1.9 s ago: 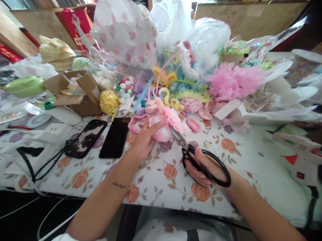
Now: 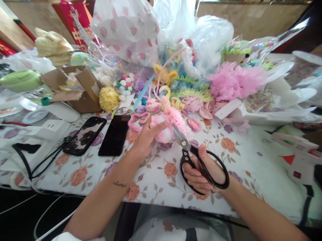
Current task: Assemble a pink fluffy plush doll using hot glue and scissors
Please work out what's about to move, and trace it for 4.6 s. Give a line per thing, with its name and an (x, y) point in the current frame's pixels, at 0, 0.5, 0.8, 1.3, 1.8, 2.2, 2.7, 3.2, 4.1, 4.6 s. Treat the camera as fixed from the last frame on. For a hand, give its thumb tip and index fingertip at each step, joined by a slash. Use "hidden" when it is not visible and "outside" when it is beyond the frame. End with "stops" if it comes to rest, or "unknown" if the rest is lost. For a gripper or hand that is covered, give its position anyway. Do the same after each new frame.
pink fluffy plush doll: (167, 126) (167, 126) (167, 127) (166, 125) (167, 126) (167, 126) (165, 124) (162, 119) (178, 128) (173, 129)
black-handled scissors: (195, 159) (195, 158) (195, 159) (196, 159) (195, 159) (194, 159) (194, 158) (195, 152) (189, 162) (189, 162)
left hand: (171, 121)/(166, 114) (170, 123)/(165, 114) (170, 123)/(165, 114) (167, 121)/(162, 112) (169, 122)/(164, 114) (170, 122)/(166, 113) (167, 120)/(161, 113) (157, 113)/(155, 112) (176, 125)/(169, 116) (163, 124)/(166, 122)
right hand: (201, 143)/(198, 174) (201, 141)/(198, 174) (200, 143)/(199, 174) (200, 141)/(204, 176) (200, 143)/(198, 174) (199, 142)/(197, 175) (198, 142)/(196, 174) (199, 156)/(198, 153) (180, 139)/(185, 117) (176, 138)/(178, 122)

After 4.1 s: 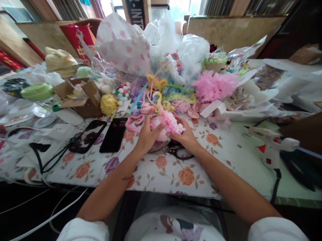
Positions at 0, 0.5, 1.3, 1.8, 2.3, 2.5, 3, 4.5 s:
left hand: (163, 122)/(158, 116) (152, 122)/(155, 120) (162, 130)/(159, 118) (161, 127)/(161, 121) (159, 125)/(161, 125) (159, 123)/(161, 123) (158, 121)/(162, 118) unknown
right hand: (167, 134)/(172, 117) (164, 134)/(166, 121) (165, 134)/(169, 119) (164, 140)/(171, 121) (163, 140)/(170, 121) (163, 140)/(170, 121) (164, 139)/(171, 120) (163, 138)/(172, 119)

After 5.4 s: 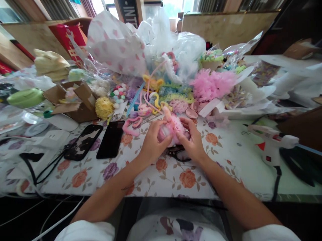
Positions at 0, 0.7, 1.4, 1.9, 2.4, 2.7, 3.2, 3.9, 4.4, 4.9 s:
pink fluffy plush doll: (173, 129) (167, 133) (164, 133) (164, 133) (164, 135) (167, 130) (171, 129) stops
left hand: (170, 134)/(168, 123) (163, 127)/(165, 128) (59, 80)/(57, 80) unknown
right hand: (176, 132)/(178, 120) (162, 146)/(169, 123) (162, 145)/(168, 124) (162, 145)/(169, 123) (164, 143)/(169, 123) (172, 137)/(171, 123) (177, 132)/(174, 121) (176, 132)/(174, 123) stops

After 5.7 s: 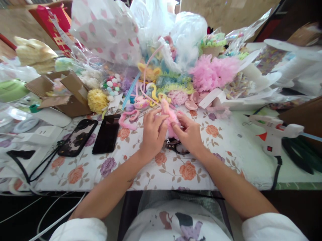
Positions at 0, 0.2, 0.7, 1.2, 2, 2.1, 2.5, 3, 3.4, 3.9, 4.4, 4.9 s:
left hand: (166, 122)/(170, 118) (168, 124)/(169, 118) (165, 123)/(169, 121) (165, 124)/(170, 123) (167, 123)/(167, 123) (166, 124)/(167, 123) (165, 125)/(168, 124) (165, 126)/(168, 121) (165, 124)/(164, 122) (160, 119)/(160, 115) (160, 121)/(157, 116) (161, 119)/(158, 117)
right hand: (173, 123)/(170, 117) (172, 124)/(170, 118) (170, 125)/(169, 119) (172, 123)/(169, 118) (170, 130)/(169, 118) (171, 131)/(168, 118) (170, 123)/(170, 117) (172, 122)/(169, 117) (170, 123)/(169, 118) (168, 122)/(171, 119) (166, 123)/(170, 121) (164, 123)/(175, 122)

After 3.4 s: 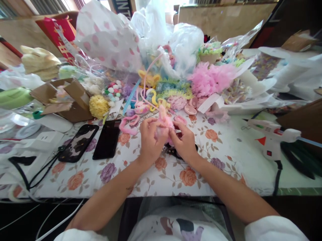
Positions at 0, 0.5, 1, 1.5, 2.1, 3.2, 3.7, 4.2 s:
pink fluffy plush doll: (165, 127) (164, 126) (164, 126) (165, 129) (164, 128) hidden (150, 145) (151, 128)
left hand: (165, 130)/(164, 128) (161, 124)/(160, 120) (160, 126)/(157, 122) (161, 125)/(158, 122) (158, 126)/(160, 121) unknown
right hand: (170, 128)/(169, 123) (168, 127)/(171, 125) (166, 129)/(170, 126) (164, 128)/(175, 127) (169, 128)/(173, 127) (172, 160)/(172, 135) (159, 176)/(150, 163) (182, 130)/(179, 123)

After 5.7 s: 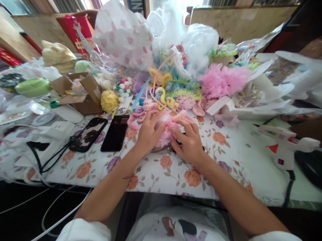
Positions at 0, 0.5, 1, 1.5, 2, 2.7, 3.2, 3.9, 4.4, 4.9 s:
left hand: (164, 123)/(167, 111) (166, 124)/(167, 117) (167, 121)/(168, 120) (155, 114)/(159, 115) (168, 122)/(171, 115) (163, 112)/(166, 113) (171, 122)/(172, 126) (87, 63)/(85, 64) (85, 76)/(79, 75) (100, 44)/(88, 34)
right hand: (174, 136)/(168, 129) (173, 137)/(167, 128) (172, 137)/(167, 128) (173, 137)/(167, 128) (173, 137)/(168, 128) (173, 138)/(167, 128) (173, 138)/(167, 130) (173, 138)/(168, 128) (173, 137)/(168, 127) (175, 136)/(172, 123)

